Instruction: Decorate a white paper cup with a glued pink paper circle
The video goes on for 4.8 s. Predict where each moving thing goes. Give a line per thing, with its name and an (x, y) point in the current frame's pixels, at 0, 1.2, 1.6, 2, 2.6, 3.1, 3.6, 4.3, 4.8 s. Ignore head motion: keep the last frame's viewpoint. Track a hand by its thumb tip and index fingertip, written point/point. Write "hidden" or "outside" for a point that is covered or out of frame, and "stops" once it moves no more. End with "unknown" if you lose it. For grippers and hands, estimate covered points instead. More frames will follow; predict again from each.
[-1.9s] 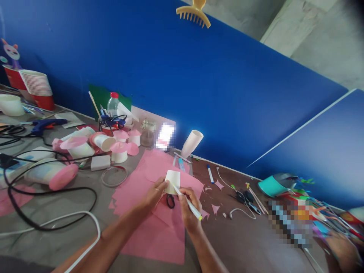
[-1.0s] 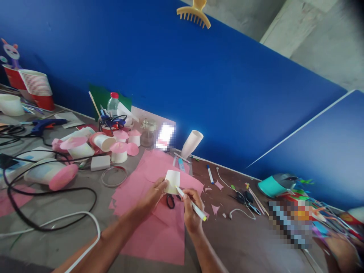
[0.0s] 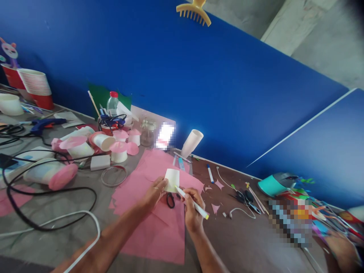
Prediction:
white marker with yellow end: (192, 203) (196, 199) (196, 199) (196, 199) (197, 198) (197, 197) (190, 192) stops
left hand: (170, 178)/(171, 180) (177, 191)/(176, 182) (177, 190)/(177, 180) (178, 193)/(176, 179) (177, 190)/(175, 179) (177, 189)/(177, 179) (179, 189)/(178, 177) (179, 188)/(178, 173) (173, 184)/(175, 172)
right hand: (188, 193)/(183, 194) (191, 190)/(187, 192) (191, 189)/(187, 192) (191, 190)/(187, 191) (192, 189)/(190, 187) (197, 189)/(189, 184) (182, 189)/(187, 178) stops

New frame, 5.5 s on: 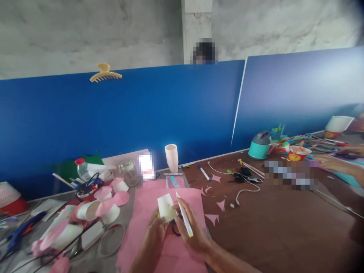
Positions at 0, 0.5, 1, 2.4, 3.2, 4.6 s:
white paper cup: (167, 207) (168, 208) (169, 208) (169, 210) (167, 208) (177, 211)
left hand: (167, 216)/(167, 199) (171, 215)/(169, 199) (170, 218)/(171, 201) (172, 220)/(170, 203) (168, 217)/(168, 202) (158, 212)/(155, 202)
right hand: (179, 217)/(177, 200) (180, 214)/(179, 198) (182, 219)/(175, 203) (179, 216)/(175, 211) (182, 216)/(179, 198) (181, 210)/(181, 196)

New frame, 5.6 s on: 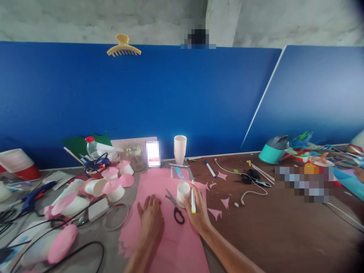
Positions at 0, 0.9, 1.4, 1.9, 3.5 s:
white marker with yellow end: (193, 198) (194, 197) (193, 196) (194, 199) (194, 207)
pink paper circle: (156, 204) (156, 204) (161, 206) (162, 206) (177, 205)
left hand: (155, 207)/(161, 202) (157, 204)/(159, 198) (157, 204)/(158, 195) (158, 206)/(160, 196) (178, 205)/(175, 209)
right hand: (186, 196)/(188, 184) (188, 197)/(189, 182) (188, 196)/(190, 181) (188, 198)/(191, 183) (187, 203)/(186, 192)

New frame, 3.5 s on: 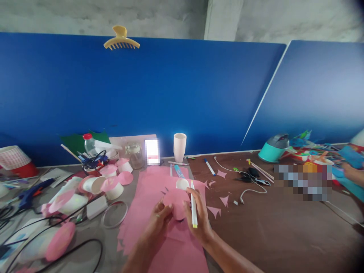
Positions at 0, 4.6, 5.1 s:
white marker with yellow end: (193, 206) (180, 219) (151, 237)
pink paper circle: (176, 204) (144, 189) (141, 188)
yellow marker cap: hidden (169, 201) (150, 208)
left hand: (177, 204)/(174, 208) (148, 192)/(155, 197) (145, 191)/(148, 196)
right hand: (187, 201)/(186, 190) (174, 219)/(164, 209) (176, 213)/(167, 208)

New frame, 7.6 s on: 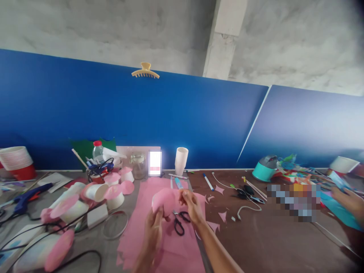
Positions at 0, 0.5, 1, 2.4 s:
right hand: (183, 191)/(178, 196) (172, 206)/(171, 210) (171, 207)/(173, 208) (168, 214)/(172, 211)

